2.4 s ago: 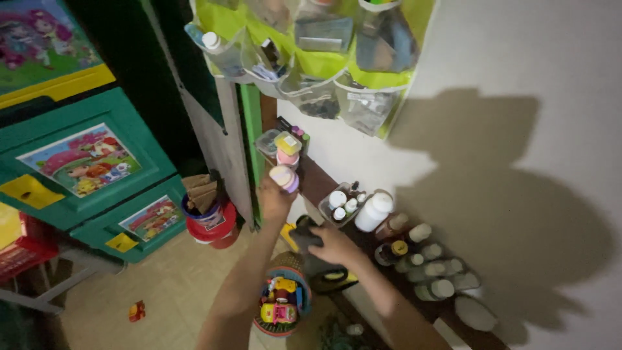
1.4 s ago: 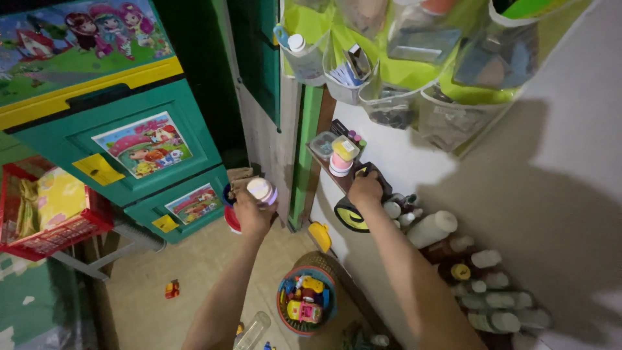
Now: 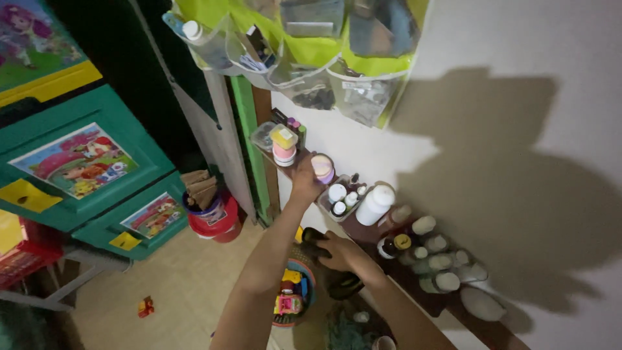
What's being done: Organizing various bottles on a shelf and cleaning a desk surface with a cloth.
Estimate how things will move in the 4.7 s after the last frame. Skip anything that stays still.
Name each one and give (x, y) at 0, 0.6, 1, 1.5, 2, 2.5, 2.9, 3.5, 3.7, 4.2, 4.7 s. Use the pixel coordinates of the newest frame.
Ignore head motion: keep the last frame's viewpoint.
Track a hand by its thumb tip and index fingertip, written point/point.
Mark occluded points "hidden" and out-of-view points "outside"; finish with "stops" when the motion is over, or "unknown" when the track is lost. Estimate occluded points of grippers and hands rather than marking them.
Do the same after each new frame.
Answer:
pink jar with yellow box on top: (284, 145) (286, 144) (286, 142) (262, 157) (194, 179) (178, 183) (189, 183) (187, 185) (184, 187) (205, 168) (289, 151)
gray and yellow cloth: (330, 264) (319, 261) (323, 262) (299, 246) (291, 186) (291, 178) (289, 206) (288, 186) (286, 186) (275, 221) (294, 232)
left hand: (328, 181)/(315, 151) (291, 165)/(274, 150) (300, 162)/(273, 141) (274, 171)/(255, 154) (209, 193)/(187, 179) (199, 197)/(173, 182) (209, 197)/(179, 179) (207, 199)/(177, 181) (205, 201)/(172, 184) (226, 186)/(197, 166) (297, 170)/(276, 144)
right hand: (321, 260)/(314, 243) (308, 256)/(297, 239) (311, 256)/(307, 241) (291, 244)/(291, 230) (282, 171)/(290, 158) (286, 164)/(284, 153) (271, 191)/(275, 182) (278, 185)/(279, 155) (276, 183)/(275, 153) (270, 218)/(258, 197) (289, 231)/(281, 207)

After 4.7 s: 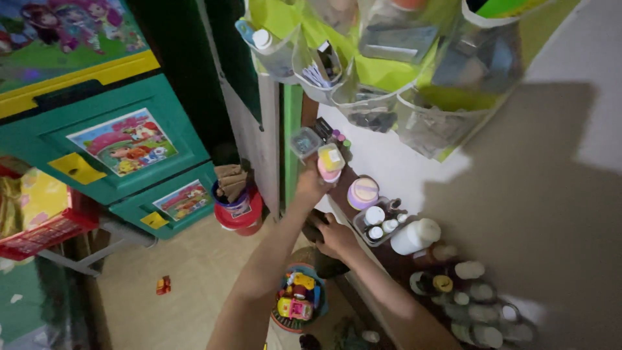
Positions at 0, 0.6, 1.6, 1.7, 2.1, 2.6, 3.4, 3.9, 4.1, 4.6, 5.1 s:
pink jar with yellow box on top: (330, 162) (358, 170) stops
small clear plastic container: (305, 143) (305, 143) (294, 153) (280, 157) (221, 173) (195, 195) (197, 195) (158, 223) (172, 217) (200, 203) (166, 221)
gray and yellow cloth: (324, 245) (331, 247) (319, 238) (312, 225) (310, 164) (304, 164) (304, 167) (281, 175) (304, 167) (306, 172) (297, 170)
left hand: (336, 182)/(318, 152) (334, 175)/(334, 153) (300, 165)/(280, 146) (287, 167)/(269, 152) (234, 183)/(213, 171) (204, 204)/(184, 191) (209, 205)/(186, 192) (175, 229)/(147, 219) (188, 223)/(164, 212) (214, 211)/(192, 196) (182, 226)/(158, 216)
right hand: (318, 243)/(313, 217) (324, 244)/(318, 218) (313, 231)/(313, 211) (307, 215)/(312, 194) (303, 175)/(305, 149) (294, 168)/(296, 139) (295, 171)/(299, 144) (277, 178)/(273, 162) (301, 169)/(299, 149) (302, 180)/(308, 152) (295, 177)/(292, 152)

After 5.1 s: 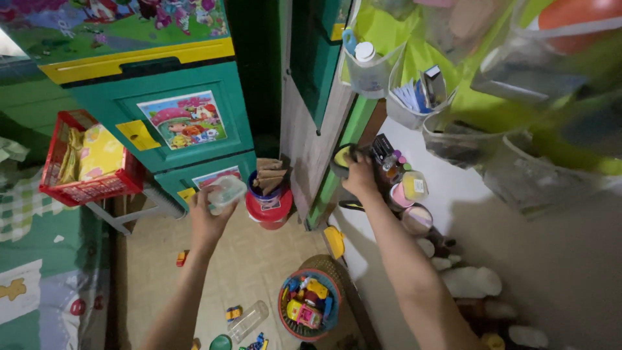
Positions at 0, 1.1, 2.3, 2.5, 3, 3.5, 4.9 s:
small clear plastic container: (225, 193) (265, 187) (336, 166) (362, 157) (369, 151) (374, 155) (374, 155)
gray and yellow cloth: (347, 172) (354, 176) (361, 226) (370, 235) (376, 234) (333, 194) (165, 316)
left hand: (236, 202)/(217, 187) (268, 200)/(254, 183) (335, 178)/(330, 157) (363, 168)/(359, 147) (368, 171)/(358, 140) (303, 167)/(309, 179) (110, 280)/(124, 284)
right hand: (343, 178)/(345, 154) (347, 183)/(361, 156) (355, 219)/(350, 200) (366, 222)/(367, 204) (371, 225)/(371, 207) (345, 186)/(346, 170) (151, 298)/(152, 297)

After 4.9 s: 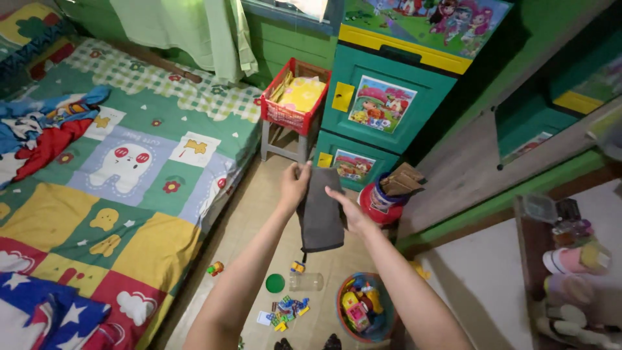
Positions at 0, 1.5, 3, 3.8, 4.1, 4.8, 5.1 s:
gray and yellow cloth: (320, 208) (422, 68) outside outside outside outside outside
left hand: (310, 163)/(307, 173) (378, 46)/(376, 37) outside outside outside outside outside
right hand: (329, 188)/(319, 191) (427, 56)/(432, 48) outside outside outside outside outside

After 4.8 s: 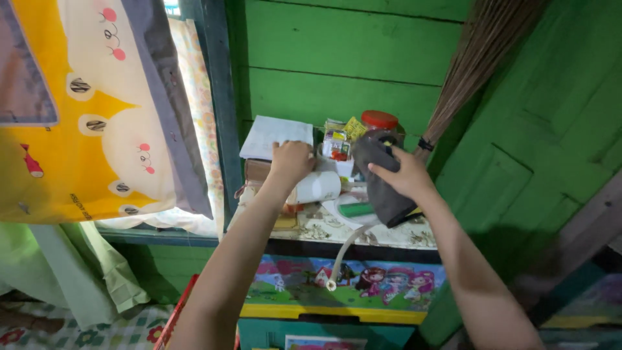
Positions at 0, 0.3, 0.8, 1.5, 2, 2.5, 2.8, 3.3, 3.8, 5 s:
gray and yellow cloth: (384, 179) (422, 187) (434, 209) (410, 195) (369, 174) (383, 174) (420, 191) (450, 208) (456, 214) (385, 207)
clear plastic bag with green item: (355, 208) (355, 208) (377, 210) (337, 142) (294, 138) (286, 138) stops
white flexible hose: (347, 246) (347, 246) (347, 246) (347, 246) (347, 246) (347, 246) (347, 243) (358, 192) (381, 212) (286, 173)
white paper roll: (317, 187) (317, 187) (317, 187) (317, 187) (317, 187) (317, 187) (317, 187) (317, 187) (317, 187) (293, 187)
small white paper slip: hidden hidden hidden (354, 211) (354, 211) (354, 211) (354, 211) (354, 211) hidden (346, 180)
left hand: (310, 161)/(308, 159) (365, 199)/(355, 192) (364, 238)/(359, 219) (318, 159)/(324, 155) (280, 146)/(284, 145) (304, 145)/(302, 134) (352, 242)/(338, 220) (333, 194)/(327, 192) (363, 226)/(348, 210) (328, 176)/(330, 171)
right hand: (371, 168)/(381, 153) (405, 171)/(419, 159) (419, 197)/(433, 181) (396, 183)/(412, 166) (354, 162)/(364, 148) (371, 166)/(388, 151) (403, 178)/(423, 156) (433, 197)/(453, 176) (440, 204)/(456, 182) (353, 218)/(361, 203)

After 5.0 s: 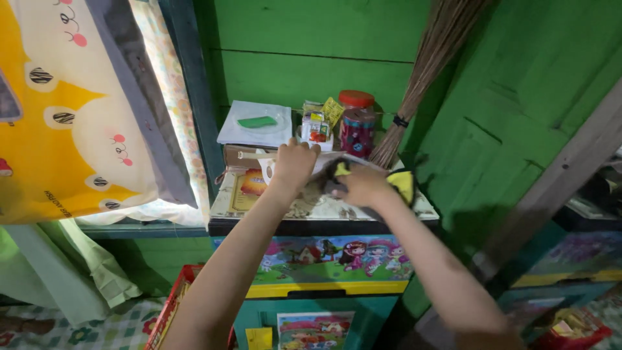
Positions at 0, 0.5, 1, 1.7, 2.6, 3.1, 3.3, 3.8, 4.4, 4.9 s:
gray and yellow cloth: (367, 185) (358, 190) (382, 186) (410, 195) (345, 209) (422, 213) (453, 211) (448, 193) (451, 184) (455, 185)
white flexible hose: (266, 157) (269, 156) (265, 155) (264, 159) (263, 160) (262, 162) (265, 153) (271, 162) (291, 161) (370, 190)
white paper roll: (273, 169) (276, 170) (275, 168) (274, 168) (274, 169) (276, 171) (275, 170) (283, 169) (331, 165) (338, 173)
small white paper slip: (328, 160) (330, 161) (322, 167) (327, 165) (332, 161) (329, 167) (329, 165) (331, 169) (363, 177) (358, 189)
left hand: (309, 158)/(311, 153) (308, 167)/(314, 155) (307, 171)/(314, 154) (305, 178)/(309, 156) (307, 159)/(311, 151) (304, 173)/(310, 154) (310, 171)/(309, 154) (304, 159)/(304, 152) (333, 188)/(332, 169) (341, 173)/(342, 162)
right hand: (336, 197)/(343, 182) (341, 208)/(325, 189) (360, 197)/(346, 174) (388, 188)/(379, 176) (324, 213)/(315, 192) (399, 205)/(399, 187) (430, 202)/(430, 186) (422, 186)/(423, 164) (430, 177)/(432, 157) (433, 177)/(436, 156)

